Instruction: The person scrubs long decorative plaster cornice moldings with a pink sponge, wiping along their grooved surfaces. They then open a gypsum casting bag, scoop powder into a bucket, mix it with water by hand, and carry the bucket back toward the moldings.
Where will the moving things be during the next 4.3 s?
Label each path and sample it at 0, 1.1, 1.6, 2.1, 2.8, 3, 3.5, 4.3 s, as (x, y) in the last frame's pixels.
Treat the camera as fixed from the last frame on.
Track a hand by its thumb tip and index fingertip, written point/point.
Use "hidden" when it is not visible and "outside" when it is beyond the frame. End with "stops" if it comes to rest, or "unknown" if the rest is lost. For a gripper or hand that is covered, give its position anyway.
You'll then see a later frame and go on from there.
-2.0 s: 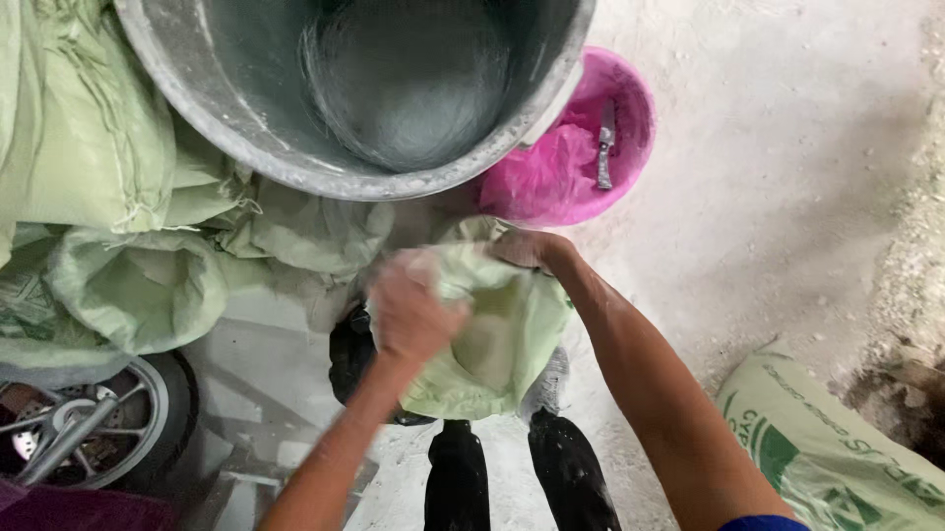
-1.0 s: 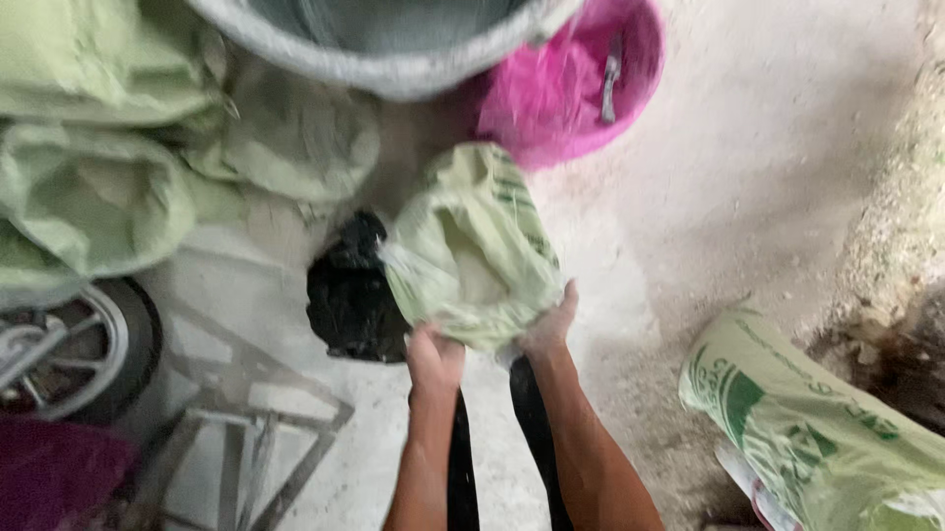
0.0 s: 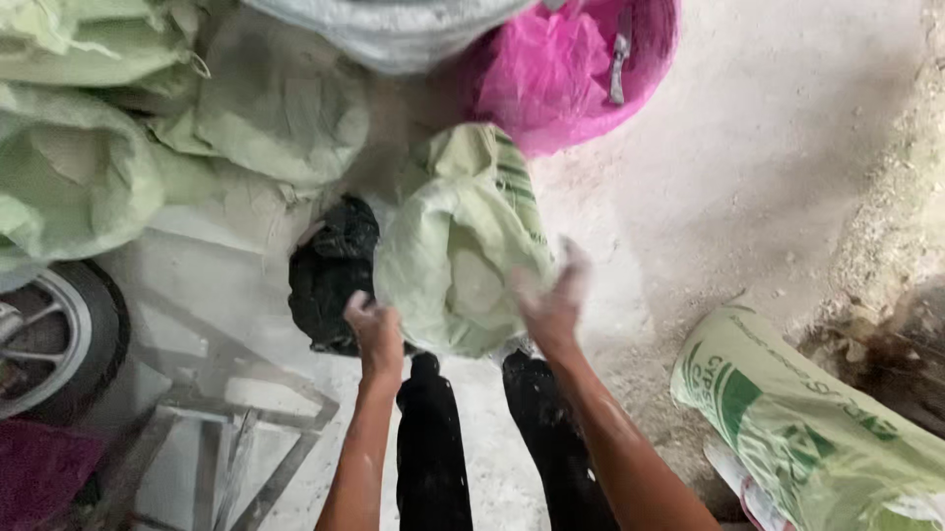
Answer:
light green gypsum powder sack: (465, 248) (476, 246) (469, 237) (454, 228) (460, 239) (471, 233) (443, 224) (443, 224)
left hand: (400, 284)/(380, 275) (397, 165)/(398, 206) (433, 292)/(443, 267) (414, 238)/(414, 256) (423, 162)/(416, 199) (448, 180)/(409, 153) (448, 257)/(432, 258) (476, 226)/(496, 222)
right hand: (513, 268)/(563, 232) (574, 285)/(533, 279) (507, 262)/(481, 256) (503, 217)/(514, 200) (495, 143)/(497, 154) (519, 144)/(538, 142) (495, 338)/(519, 295) (829, 330)/(830, 311)

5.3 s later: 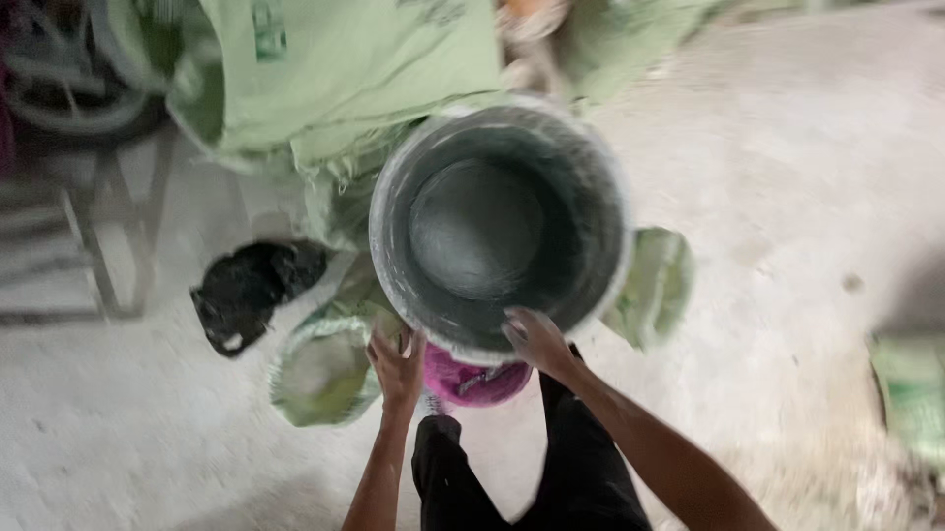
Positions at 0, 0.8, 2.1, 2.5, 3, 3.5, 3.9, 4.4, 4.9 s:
bunch of white fiber strands: hidden (468, 250) (510, 211) (485, 201) (500, 200) (497, 201) (473, 220) (463, 255) (478, 230)
left hand: (425, 325)/(374, 312) (424, 310)/(385, 307) (410, 292)/(377, 285) (410, 291)/(378, 286) (406, 299)/(379, 293) (408, 300)/(381, 295) (412, 307)/(389, 306) (410, 321)/(389, 321) (408, 308)/(385, 305)
right hand: (507, 326)/(509, 307) (481, 281)/(464, 253) (483, 206)/(499, 148) (480, 193)/(485, 143) (508, 196)/(510, 164) (496, 208)/(487, 196) (468, 181)/(467, 173) (415, 231)/(413, 224) (491, 211)/(480, 193)

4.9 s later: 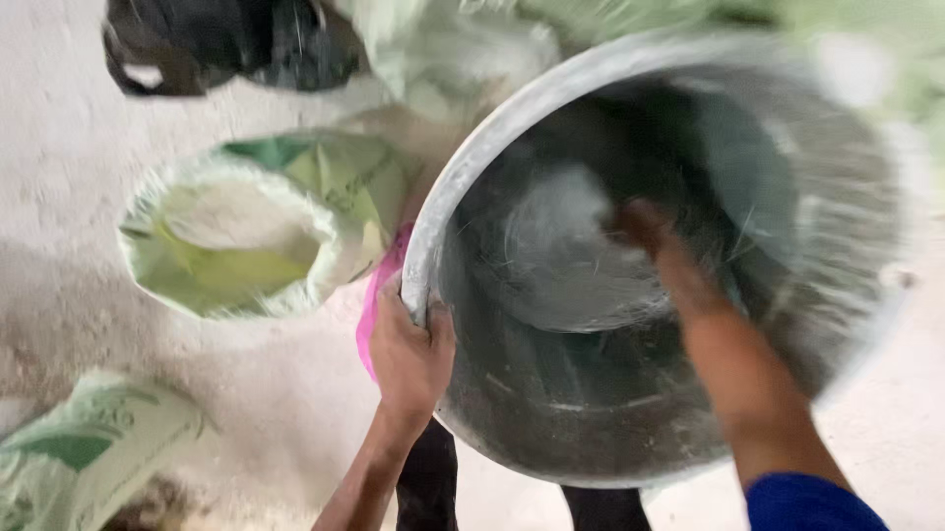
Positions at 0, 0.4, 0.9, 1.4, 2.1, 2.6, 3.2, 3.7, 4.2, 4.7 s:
bunch of white fiber strands: (564, 233) (654, 219) (635, 277) (642, 263) (658, 302) (649, 309) (567, 226) (536, 222) (589, 207) (632, 248)
left hand: (436, 302)/(408, 273) (446, 288)/(414, 257) (452, 297)/(413, 260) (446, 303)/(418, 269) (445, 307)/(408, 274) (441, 299)/(407, 274) (425, 303)/(399, 278) (415, 309)/(388, 290) (430, 291)/(405, 264) (415, 377)/(360, 329)
right hand: (600, 230)/(604, 194) (648, 234)/(684, 174) (622, 292)/(689, 219) (590, 316)/(665, 224) (631, 303)/(701, 249) (643, 310)/(727, 259) (559, 291)/(561, 275) (530, 149)/(540, 133) (622, 213)/(647, 206) (677, 271)/(725, 215)

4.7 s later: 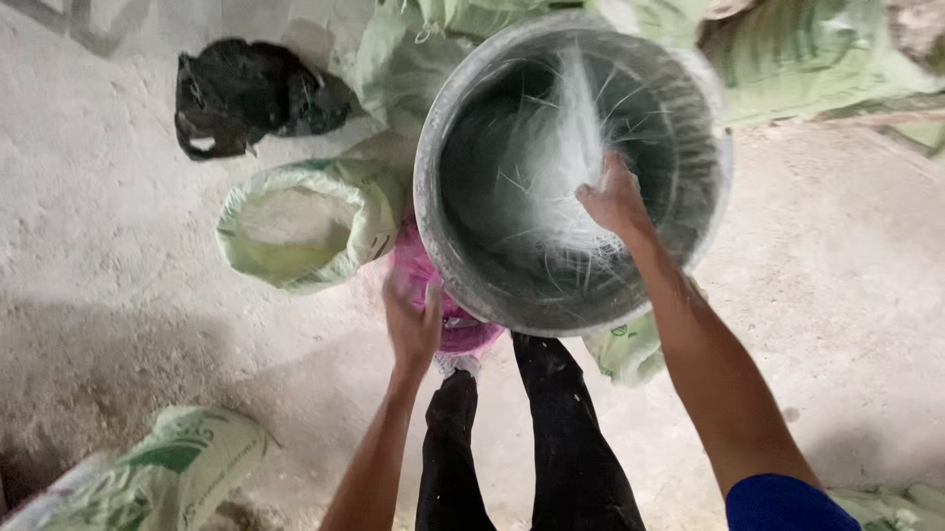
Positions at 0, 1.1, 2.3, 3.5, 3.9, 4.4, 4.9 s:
bunch of white fiber strands: (564, 174) (576, 174) (587, 166) (581, 180) (513, 249) hidden hidden
left hand: (435, 278)/(393, 257) (420, 457)/(390, 446) (418, 485)/(392, 472) (401, 520)/(379, 507) (369, 505)/(369, 483) outside outside
right hand: (591, 174)/(612, 133) (597, 182)/(634, 131) (622, 130)/(634, 84) (616, 93)/(623, 71) (577, 143)/(641, 79) outside/(185, 515) outside

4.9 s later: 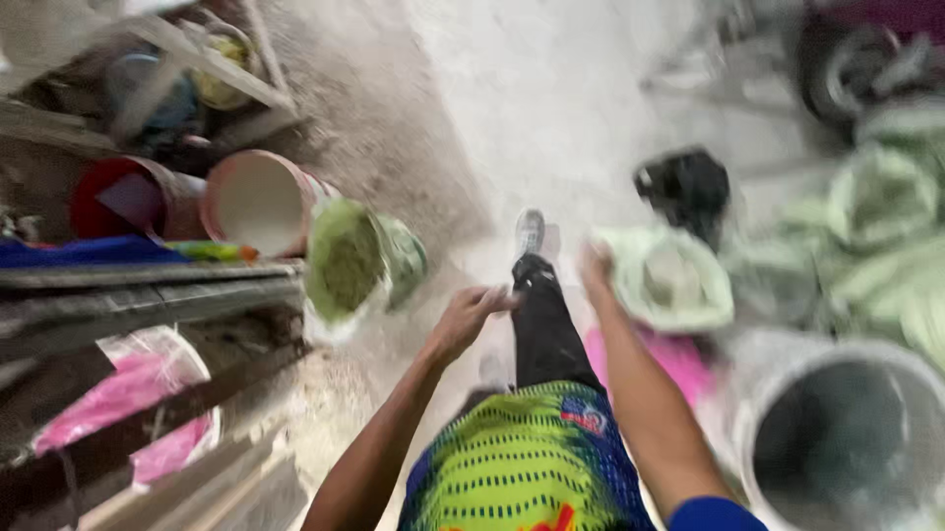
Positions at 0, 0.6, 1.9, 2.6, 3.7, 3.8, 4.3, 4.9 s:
plaster-streaked red bucket: hidden outside outside (99, 19) outside outside outside outside
left hand: (495, 290)/(509, 296) (285, 54)/(292, 66) (43, 17)/(57, 35) (264, 72)/(282, 91) (77, 118)/(103, 111) (23, 92)/(45, 98) outside/(16, 27) (120, 34)/(136, 48)
right hand: (581, 225)/(591, 226) (585, 129)/(598, 143) outside outside outside outside outside outside

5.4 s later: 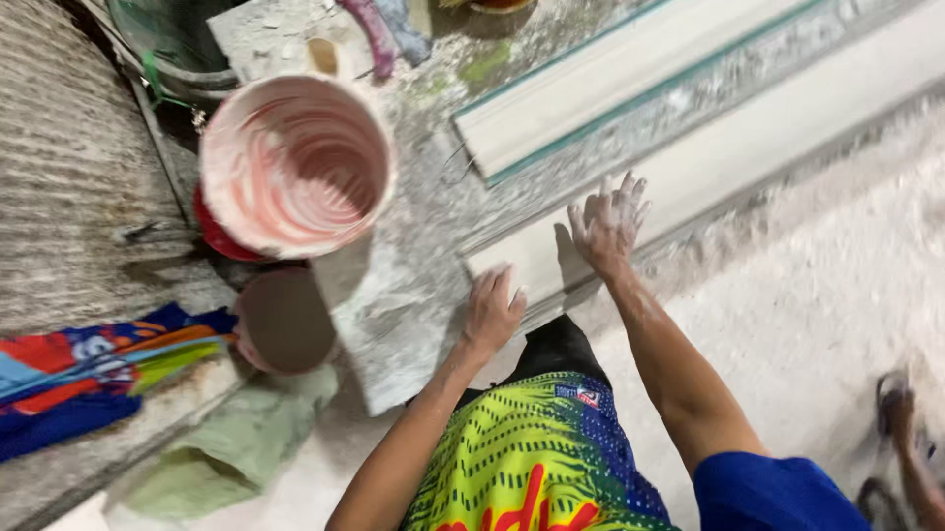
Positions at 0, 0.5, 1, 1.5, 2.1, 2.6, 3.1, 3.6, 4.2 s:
plaster-streaked red bucket: (298, 165) (298, 165) (298, 165) (298, 165) (383, 270) (369, 465) outside outside outside
left hand: (523, 291)/(512, 263) (532, 290)/(514, 253) (526, 277)/(502, 245) (343, 249)/(333, 258) (312, 329)/(303, 305) (328, 476)/(313, 455) outside outside outside
right hand: (569, 209)/(605, 175) (562, 234)/(573, 203) (564, 239)/(574, 205) (571, 222)/(579, 187) (457, 183)/(443, 169) (355, 373)/(333, 371) (419, 424)/(401, 413) (522, 440)/(497, 426) (472, 496)/(437, 483)

